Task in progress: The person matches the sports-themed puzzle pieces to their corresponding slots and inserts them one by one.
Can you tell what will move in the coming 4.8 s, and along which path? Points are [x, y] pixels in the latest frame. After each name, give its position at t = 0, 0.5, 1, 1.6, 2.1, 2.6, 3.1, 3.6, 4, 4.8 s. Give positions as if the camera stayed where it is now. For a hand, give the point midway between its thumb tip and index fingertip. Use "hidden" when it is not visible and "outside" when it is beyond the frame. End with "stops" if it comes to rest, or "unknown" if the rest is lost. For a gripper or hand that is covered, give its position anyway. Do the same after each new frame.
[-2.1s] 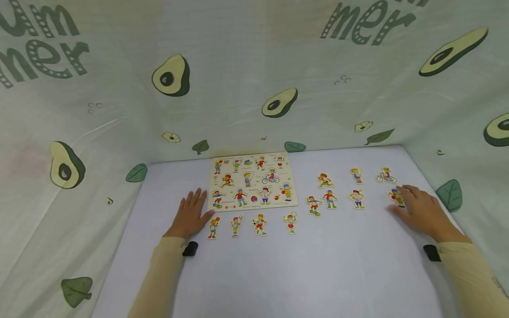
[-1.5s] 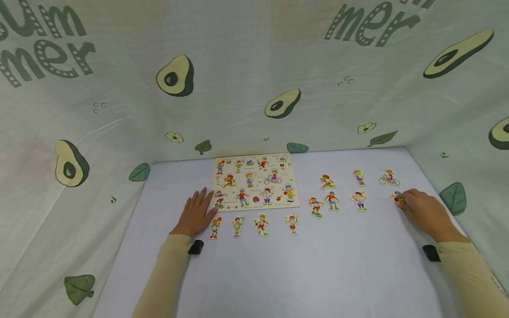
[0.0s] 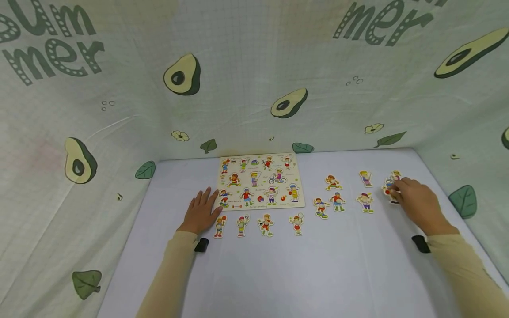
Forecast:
blue-capped ball player puzzle piece: [392, 191] [372, 190] [351, 189] [323, 190] [306, 191] [297, 192] stops
right hand: [399, 194] [379, 192] [355, 190] [326, 189] [307, 190] [298, 192] [293, 192] [290, 193] [293, 191] [296, 194]

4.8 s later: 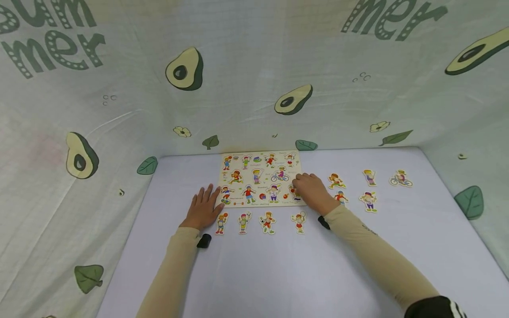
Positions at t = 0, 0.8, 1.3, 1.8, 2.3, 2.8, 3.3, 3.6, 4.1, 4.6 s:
purple-trousered athlete puzzle piece: [369, 201] [369, 201] [369, 201] [369, 201] [369, 201] [370, 204] [366, 200] [358, 197] [338, 191] [323, 191]
right hand: [298, 192] [329, 189] [362, 197] [375, 205] [376, 206] [374, 203] [369, 199] [361, 194] [341, 189] [324, 189]

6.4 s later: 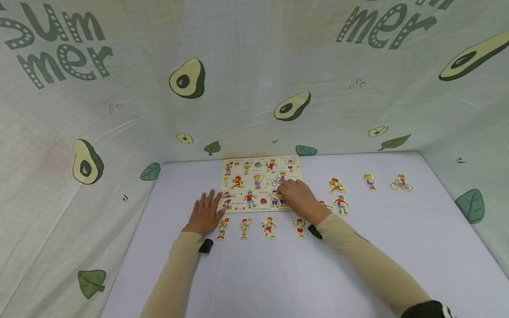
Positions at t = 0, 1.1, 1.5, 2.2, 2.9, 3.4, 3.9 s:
purple-trousered athlete puzzle piece: [282, 196] [272, 196] stops
right hand: [282, 197] [272, 196] [273, 196] [276, 197] [302, 211] [303, 226] [303, 229]

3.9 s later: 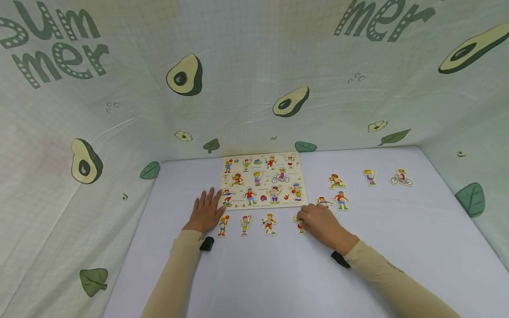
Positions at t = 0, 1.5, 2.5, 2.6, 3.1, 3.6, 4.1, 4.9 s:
racket player in red shorts puzzle piece: [300, 223] [304, 180] [294, 164] [293, 163] stops
right hand: [303, 226] [307, 181] [296, 163] [295, 162] [292, 160] stops

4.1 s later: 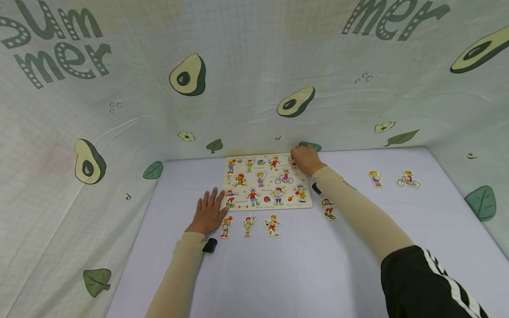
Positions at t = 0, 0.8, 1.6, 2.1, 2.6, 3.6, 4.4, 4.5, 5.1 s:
red-shirted roller skater puzzle piece: hidden hidden [347, 206] [347, 206] [347, 206] [347, 203] [339, 193] [336, 192] [309, 187]
right hand: [296, 159] [294, 161] [319, 183] [340, 193] [353, 202] [351, 204] [344, 193] [340, 192] [313, 189]

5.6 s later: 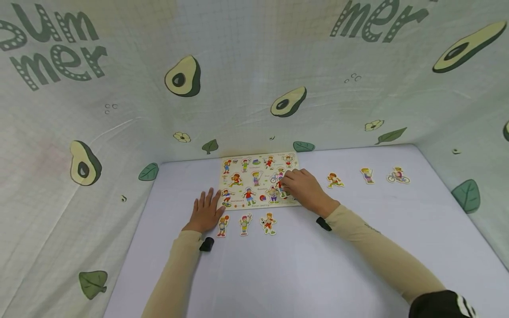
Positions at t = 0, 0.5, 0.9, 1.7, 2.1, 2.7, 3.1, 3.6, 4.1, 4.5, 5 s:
red-shirted roller skater puzzle piece: [282, 187] [266, 191] [256, 192] [249, 195] stops
right hand: [285, 189] [268, 189] [256, 191] [250, 195] [249, 197] [247, 198] [249, 197] [275, 191] [316, 195] [331, 204] [330, 207]

